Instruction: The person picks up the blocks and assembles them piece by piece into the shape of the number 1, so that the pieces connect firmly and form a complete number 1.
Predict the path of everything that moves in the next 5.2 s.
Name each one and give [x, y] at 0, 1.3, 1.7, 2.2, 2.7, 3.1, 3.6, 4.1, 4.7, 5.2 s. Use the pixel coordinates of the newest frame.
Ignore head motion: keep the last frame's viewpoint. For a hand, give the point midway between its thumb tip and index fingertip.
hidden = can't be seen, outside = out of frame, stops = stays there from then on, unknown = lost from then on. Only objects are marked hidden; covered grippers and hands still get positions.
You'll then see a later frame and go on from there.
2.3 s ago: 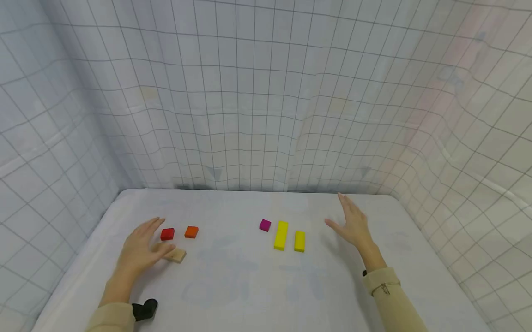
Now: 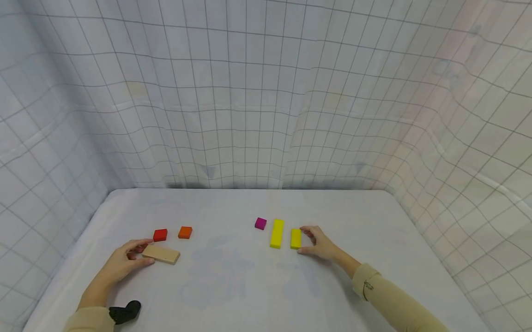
natural wooden rectangular block: [161, 254] [164, 253] [167, 252] [187, 250] [212, 255] [224, 261] [237, 270] [244, 277] [247, 280] [248, 281]
left hand: [146, 249] [146, 253] [149, 251] [168, 250] [192, 255] [205, 261] [219, 269] [225, 275] [229, 280] [230, 283]

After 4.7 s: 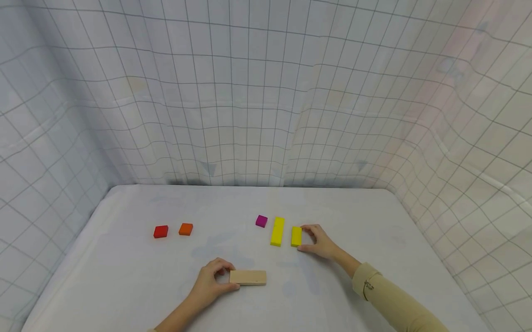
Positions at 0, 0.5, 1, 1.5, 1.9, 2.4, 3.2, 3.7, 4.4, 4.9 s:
short yellow block: [297, 236] [296, 236] [297, 236] [297, 235] [297, 234] [287, 235] [265, 242] [255, 250] [253, 257] [252, 258]
right hand: [291, 237] [291, 237] [291, 237] [291, 236] [292, 234] [281, 235] [260, 242] [250, 249] [248, 257] [247, 258]

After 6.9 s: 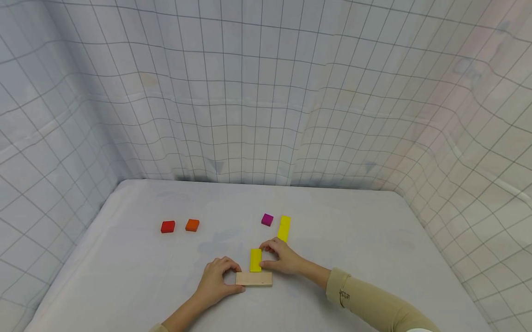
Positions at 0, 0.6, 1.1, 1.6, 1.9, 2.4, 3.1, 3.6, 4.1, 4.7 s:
long yellow block: [284, 230] [284, 230] [284, 230] [283, 230] [283, 229] [283, 229] [283, 231] [282, 231] [276, 228] [264, 227]
right hand: [251, 257] [258, 241] [274, 229] [277, 229] [278, 229] [278, 230] [278, 230] [276, 230] [270, 226] [260, 226]

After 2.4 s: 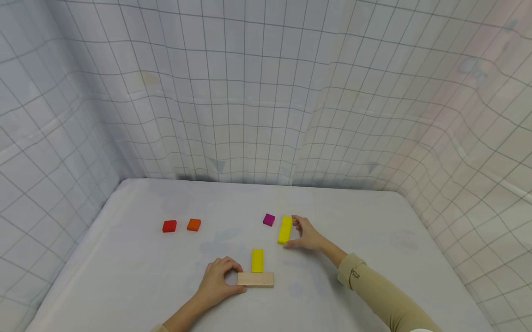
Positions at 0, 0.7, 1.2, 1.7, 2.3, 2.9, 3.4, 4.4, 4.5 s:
long yellow block: [285, 230] [286, 231] [284, 231] [278, 228] [266, 227] [258, 230] stops
right hand: [280, 230] [280, 230] [278, 230] [272, 226] [262, 226] [252, 229] stops

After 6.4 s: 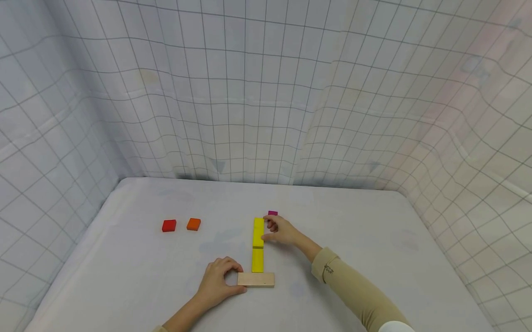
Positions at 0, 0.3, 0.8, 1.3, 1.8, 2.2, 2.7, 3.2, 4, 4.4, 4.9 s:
small purple square block: [273, 214] [273, 214] [273, 214] [273, 214] [273, 214] [272, 215] [272, 215] [272, 215] [261, 212] stops
right hand: [253, 228] [253, 229] [253, 230] [256, 225] [265, 211] [265, 215] [266, 217] [266, 216] [255, 213] stops

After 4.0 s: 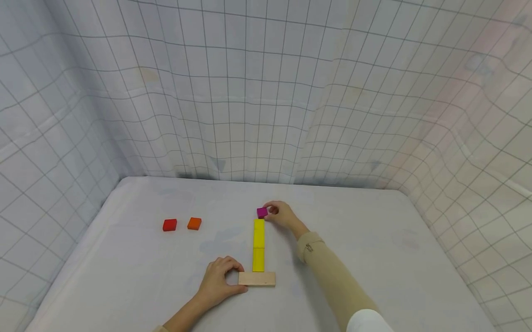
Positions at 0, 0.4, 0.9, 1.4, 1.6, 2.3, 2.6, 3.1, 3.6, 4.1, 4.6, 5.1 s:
left hand: [238, 280] [238, 280] [238, 280] [238, 280] [238, 280] [238, 280] [238, 280] [237, 278] [220, 256] [187, 231] [164, 219] [162, 221]

